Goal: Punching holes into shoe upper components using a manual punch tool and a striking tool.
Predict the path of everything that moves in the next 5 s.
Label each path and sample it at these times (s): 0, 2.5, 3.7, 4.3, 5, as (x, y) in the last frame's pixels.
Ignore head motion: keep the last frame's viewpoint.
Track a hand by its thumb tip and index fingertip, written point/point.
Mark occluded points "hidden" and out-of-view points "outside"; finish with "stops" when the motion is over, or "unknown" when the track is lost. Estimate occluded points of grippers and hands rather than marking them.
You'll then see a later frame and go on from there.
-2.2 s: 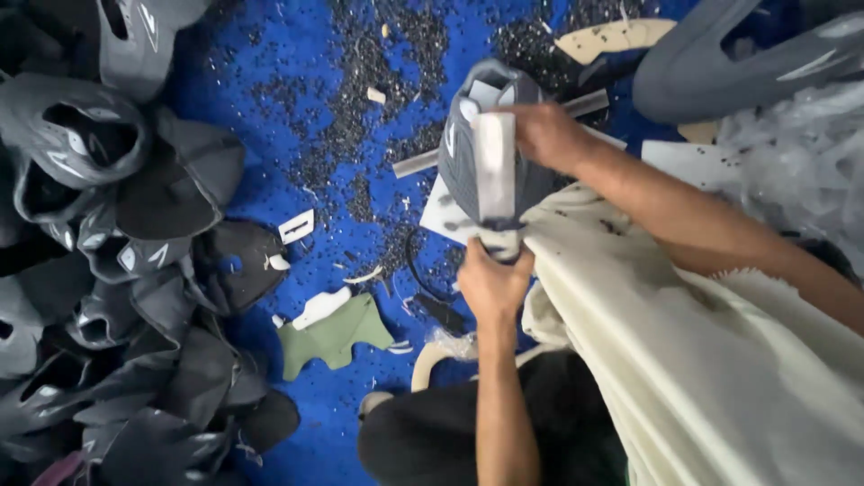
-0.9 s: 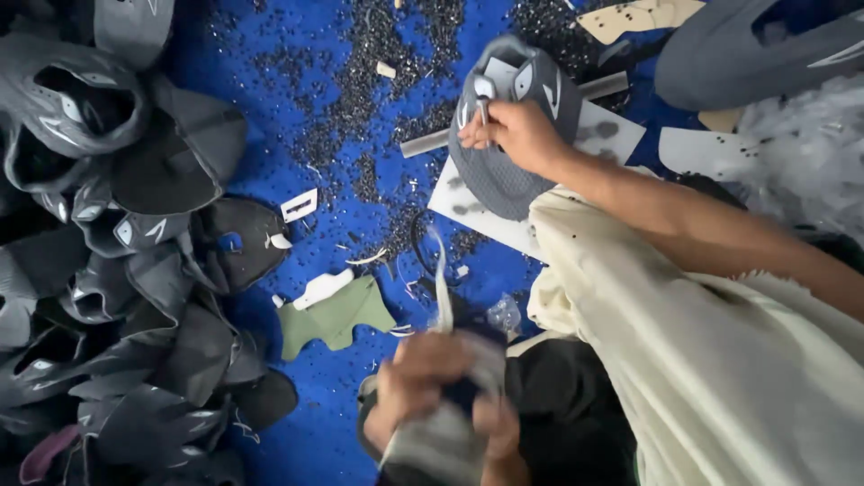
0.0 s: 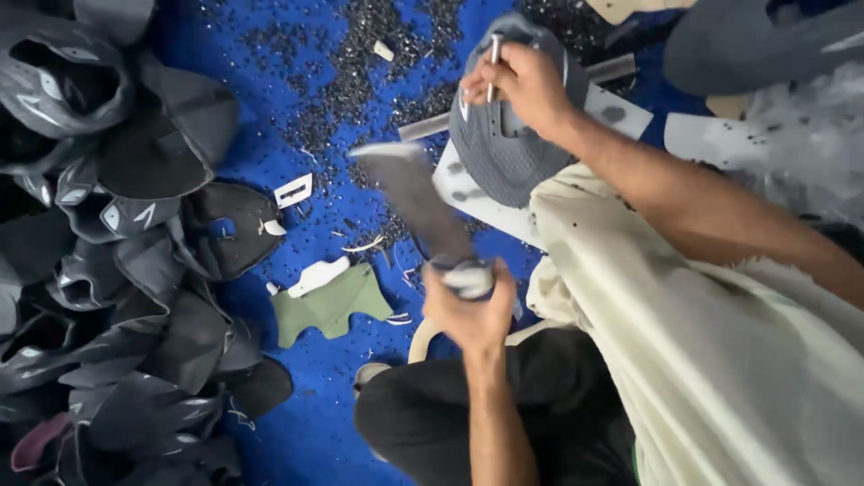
flat metal striking bar with wrapped handle: (432, 223) (500, 327) (500, 327) (498, 299) (456, 458)
metal hole punch: (493, 68) hidden hidden (558, 85) (519, 125)
left hand: (497, 262)/(465, 264) (338, 163)/(306, 157) (496, 220)/(514, 177) (528, 323)/(485, 286) (509, 384)/(469, 365)

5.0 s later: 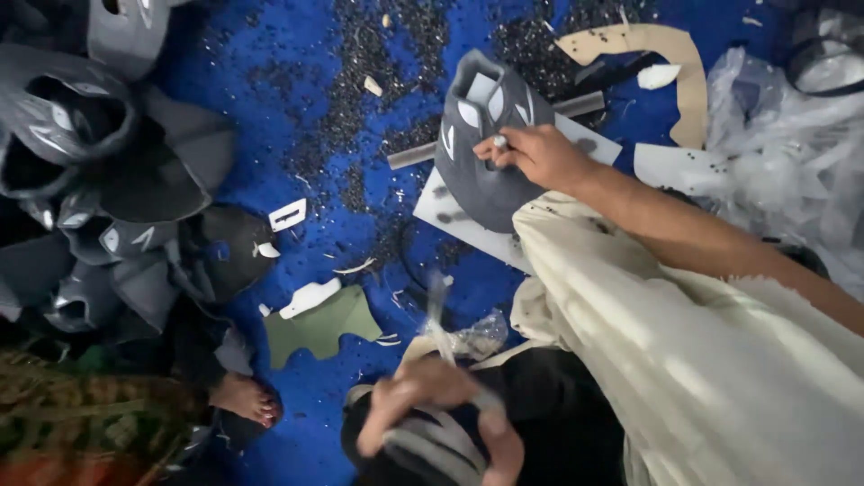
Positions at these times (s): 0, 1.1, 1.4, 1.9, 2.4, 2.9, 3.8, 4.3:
flat metal striking bar with wrapped handle: (432, 452) (460, 232) (441, 379) (455, 398) (379, 411) (443, 249) (384, 455) (310, 419)
metal hole punch: (499, 144) (514, 98) (501, 123) (501, 103) (499, 74) (504, 70) (472, 130) (478, 105)
left hand: (489, 385)/(449, 368) (511, 280)/(483, 275) (513, 290)/(489, 281) (513, 280)/(474, 278) (482, 318)/(440, 321) (498, 289)/(467, 288) (483, 323)/(443, 323) (482, 311)/(436, 310)
right hand: (502, 151)/(490, 149) (500, 111)/(496, 123) (499, 127)/(492, 129) (493, 108)/(480, 100) (489, 70)/(488, 77) (502, 57)/(494, 67) (466, 127)/(462, 132) (467, 102)/(465, 108)

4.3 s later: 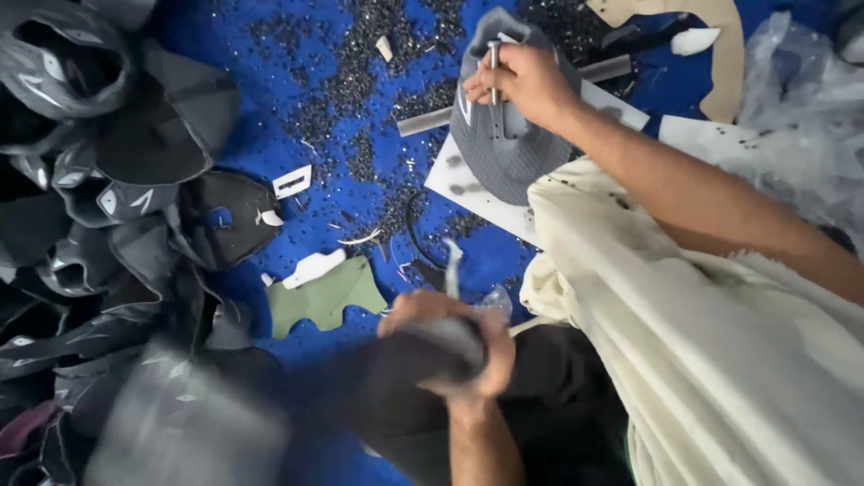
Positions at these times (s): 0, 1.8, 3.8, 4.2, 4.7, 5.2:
flat metal striking bar with wrapped handle: (317, 392) (482, 274) (500, 289) (395, 266) outside outside
metal hole punch: (494, 74) (538, 187) (551, 199) (553, 200) (563, 219) (545, 199)
left hand: (494, 288)/(447, 286) (503, 315)/(459, 304) (516, 313)/(490, 300) (404, 311)/(357, 269) outside outside
right hand: (482, 70)/(480, 76) (535, 148)/(532, 160) (541, 200)/(535, 207) (546, 204)/(541, 212) (551, 225)/(548, 231) (542, 209)/(541, 216)

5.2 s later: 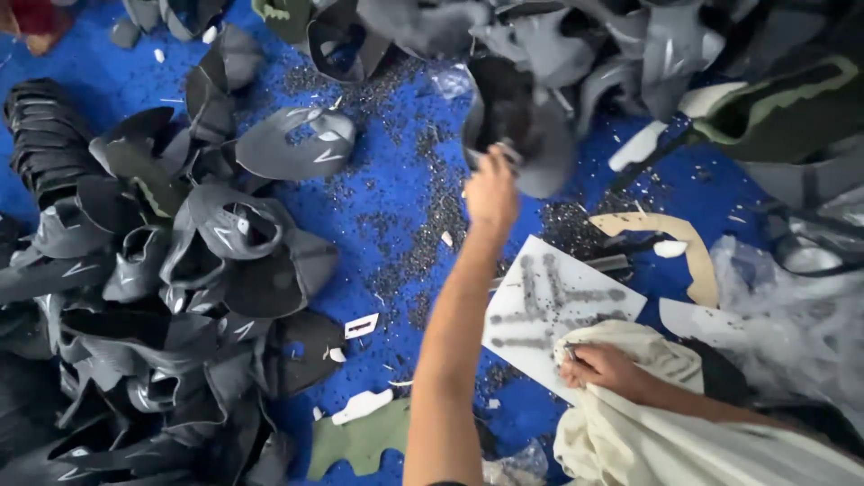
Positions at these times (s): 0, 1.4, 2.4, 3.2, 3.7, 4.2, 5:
flat metal striking bar with wrapped handle: (502, 146) (505, 99) (542, 450) outside outside (547, 462) (547, 462)
metal hole punch: (570, 356) (574, 358) (568, 348) (585, 351) (580, 356) (600, 337) (609, 255)
gray shoe upper: hidden (535, 132) (538, 195) stops
gray shoe upper: (520, 128) (685, 255) stops
left hand: (504, 187)/(489, 146) (485, 136)/(483, 130) outside/(510, 451) outside outside (604, 449)/(583, 402) (615, 367)/(593, 334)
right hand: (568, 364)/(567, 371) (576, 363)/(575, 371) (569, 354)/(569, 366) (572, 347)/(571, 360) (572, 359)/(574, 372) (598, 326)/(582, 341) (590, 265)/(581, 261)

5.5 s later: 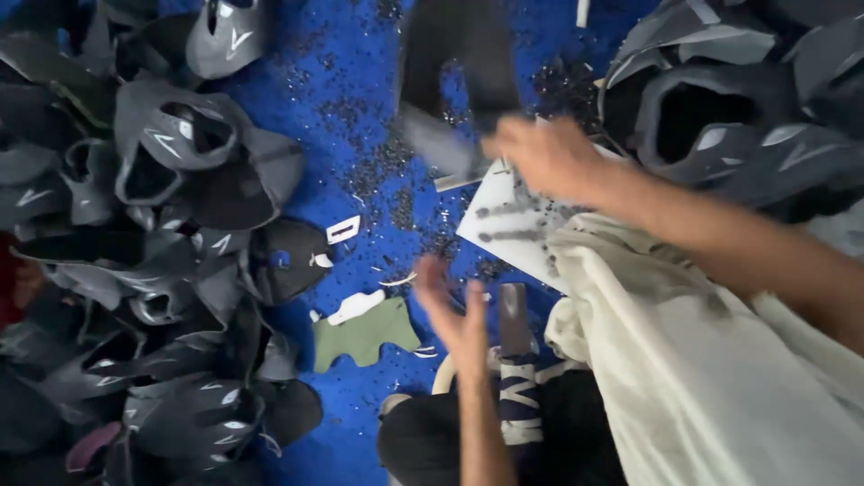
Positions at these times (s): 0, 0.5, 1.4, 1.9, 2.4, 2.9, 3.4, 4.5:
flat metal striking bar with wrapped handle: (517, 358) (517, 358) (517, 358) (517, 358) (515, 320) (514, 330) (479, 380) (495, 242)
metal hole punch: hidden hidden hidden hidden (564, 141) (548, 152) (544, 190) (554, 117)
gray shoe upper: (456, 88) (517, 156) (533, 164) stops
gray shoe upper: (790, 162) (790, 162) (790, 162) (758, 130) (786, 158) stops
left hand: (476, 283)/(426, 261) (480, 161)/(477, 142) (534, 248)/(542, 214) (545, 284)/(542, 256) (549, 370)/(496, 340) (547, 383)/(501, 354) (548, 298)/(513, 276) (543, 294)/(516, 290)
right hand: (517, 159)/(489, 152) (542, 162)/(521, 95) (630, 219)/(607, 176) (757, 165)/(766, 147) (554, 151)/(543, 145) (545, 152)/(540, 156) (543, 187)/(522, 178) (549, 123)/(543, 129)

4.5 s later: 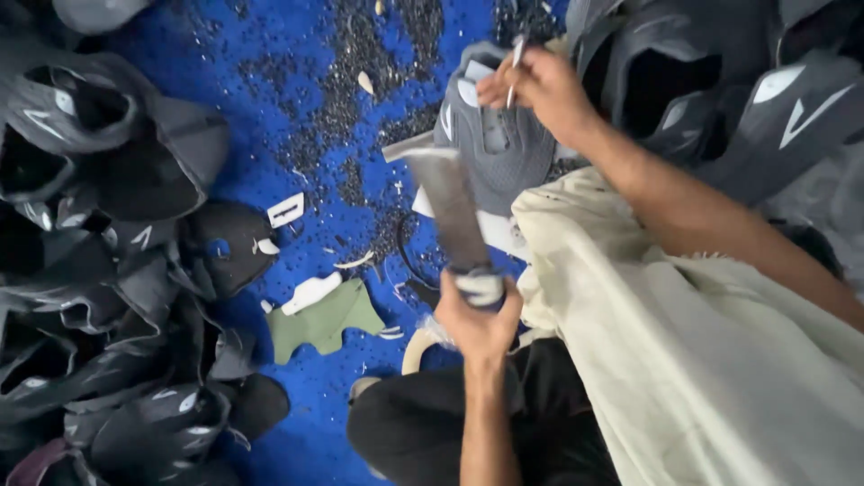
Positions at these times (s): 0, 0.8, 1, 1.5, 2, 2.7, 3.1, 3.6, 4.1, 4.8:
flat metal striking bar with wrapped handle: (456, 229) (349, 415) (497, 169) (364, 415) (446, 240) (455, 220) (392, 413) (358, 446) (318, 361) (340, 434)
metal hole punch: (514, 70) (507, 69) (505, 64) (501, 51) (502, 52) (469, 134) (469, 100) (470, 99) (475, 76) (463, 62)
left hand: (511, 277)/(483, 273) (509, 316)/(465, 314) (516, 237)/(487, 234) (501, 306)/(431, 301) (498, 281)/(470, 281) (501, 264)/(477, 261) (473, 314)/(438, 314) (478, 326)/(419, 318) (485, 285)/(443, 290) (456, 320)/(391, 317)
right hand: (508, 78)/(503, 85) (501, 71)/(492, 75) (506, 96)/(490, 87) (489, 61)/(486, 62) (491, 48)/(486, 54) (471, 140)/(462, 138) (463, 115)/(461, 120) (461, 101)/(459, 103) (460, 76)/(460, 83) (460, 69)/(457, 72)

